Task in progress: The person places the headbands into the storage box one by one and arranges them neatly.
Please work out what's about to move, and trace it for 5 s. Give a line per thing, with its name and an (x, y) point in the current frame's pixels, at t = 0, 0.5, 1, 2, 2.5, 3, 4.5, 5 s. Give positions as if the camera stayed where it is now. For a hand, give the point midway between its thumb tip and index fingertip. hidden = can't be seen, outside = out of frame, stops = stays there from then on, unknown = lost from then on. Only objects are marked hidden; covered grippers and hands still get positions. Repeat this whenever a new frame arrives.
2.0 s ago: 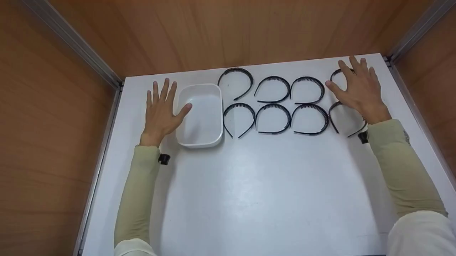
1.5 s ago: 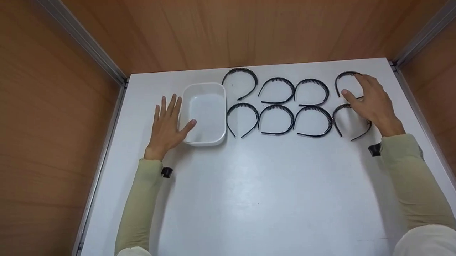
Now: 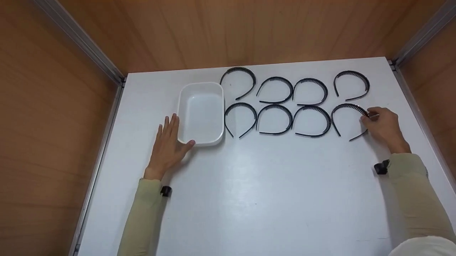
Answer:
black toothed headband: (351, 122) (350, 122) (352, 122) (345, 110) (324, 107) (312, 106) (276, 99) (262, 97)
right hand: (362, 113) (364, 115) (366, 117) (361, 105) (341, 100) (329, 97) (290, 89) (277, 86)

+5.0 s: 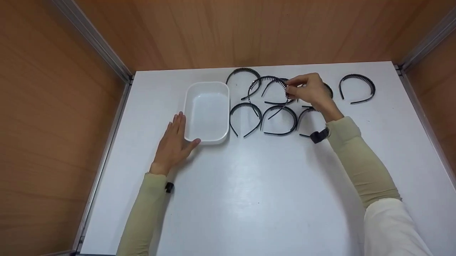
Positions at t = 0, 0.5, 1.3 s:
black toothed headband: (268, 97) (257, 96) (243, 96)
right hand: (283, 87) (272, 86) (257, 85)

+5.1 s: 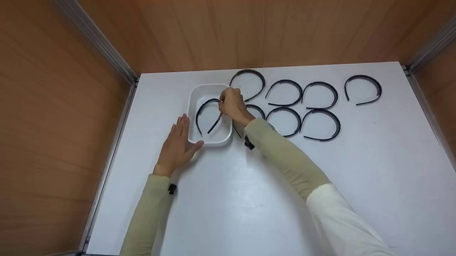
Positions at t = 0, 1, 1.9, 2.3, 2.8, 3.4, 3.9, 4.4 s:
right hand: (217, 102) (217, 102) (225, 102) (242, 98) (268, 98) (296, 99) (316, 104) (331, 113)

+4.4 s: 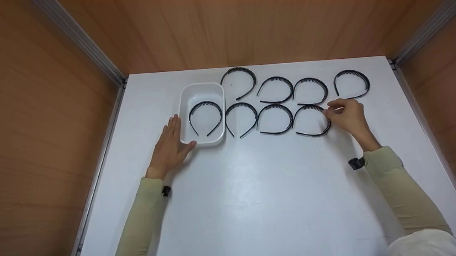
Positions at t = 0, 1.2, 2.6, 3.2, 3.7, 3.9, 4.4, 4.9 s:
black toothed headband: (312, 121) (313, 121) (316, 125) (316, 123) (312, 120) (309, 118) (299, 115) (291, 111)
right hand: (322, 109) (327, 123) (331, 121) (331, 116) (327, 112) (323, 110) (314, 106) (305, 102)

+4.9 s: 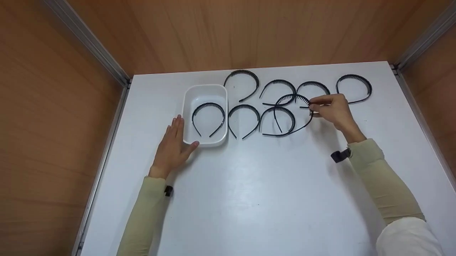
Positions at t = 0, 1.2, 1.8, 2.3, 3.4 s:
black toothed headband: (294, 114) (274, 110) (259, 107) (250, 105) (230, 106)
right hand: (307, 105) (287, 100) (271, 96) (261, 93) (240, 93)

